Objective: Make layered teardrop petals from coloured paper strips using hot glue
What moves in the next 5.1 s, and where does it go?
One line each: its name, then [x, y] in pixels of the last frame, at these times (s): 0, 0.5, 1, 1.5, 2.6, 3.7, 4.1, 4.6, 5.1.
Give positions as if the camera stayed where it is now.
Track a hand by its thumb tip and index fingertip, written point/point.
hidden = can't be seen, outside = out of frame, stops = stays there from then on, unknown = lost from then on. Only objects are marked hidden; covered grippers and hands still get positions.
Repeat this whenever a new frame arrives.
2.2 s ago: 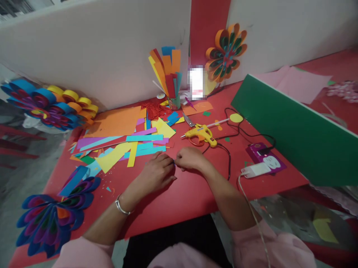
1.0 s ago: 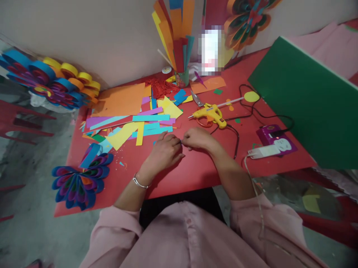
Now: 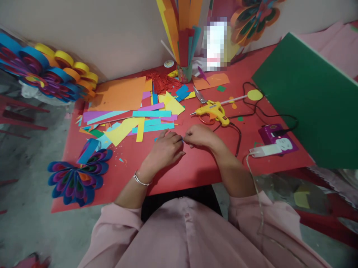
blue and purple layered paper petal: [183, 139] [183, 139] [182, 140] [170, 141] [163, 133] [161, 130] [162, 130] [165, 133] [164, 133]
yellow hot glue gun: [212, 111] [212, 111] [212, 111] [212, 111] [209, 109] [200, 108] [195, 108] [192, 115] [195, 111]
left hand: [184, 152]/[183, 148] [184, 152]/[182, 148] [182, 149]/[182, 144] [171, 137]/[168, 131] [163, 129]/[160, 128] [164, 128]/[163, 125] [167, 129]/[164, 125] [169, 130]/[168, 127] [169, 131]/[167, 128]
right hand: [188, 139]/[190, 146] [189, 139]/[190, 146] [188, 140]/[190, 146] [188, 140]/[189, 146] [207, 118]/[218, 115] unknown

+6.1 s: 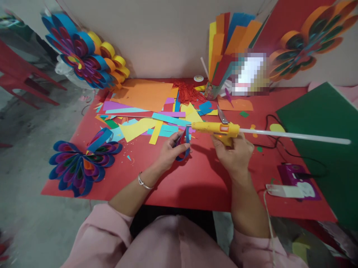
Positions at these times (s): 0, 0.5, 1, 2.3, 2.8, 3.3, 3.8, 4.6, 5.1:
left hand: [192, 145]/[187, 136] [191, 144]/[187, 137] [190, 143]/[185, 136] [190, 142]/[186, 135] [191, 141]/[183, 134] [185, 140]/[190, 141] stops
right hand: [209, 137]/[221, 137] [210, 137]/[220, 136] [212, 137]/[220, 137] [211, 138]/[220, 137] [209, 137]/[218, 137] [207, 135]/[212, 136] [211, 133]/[217, 134] stops

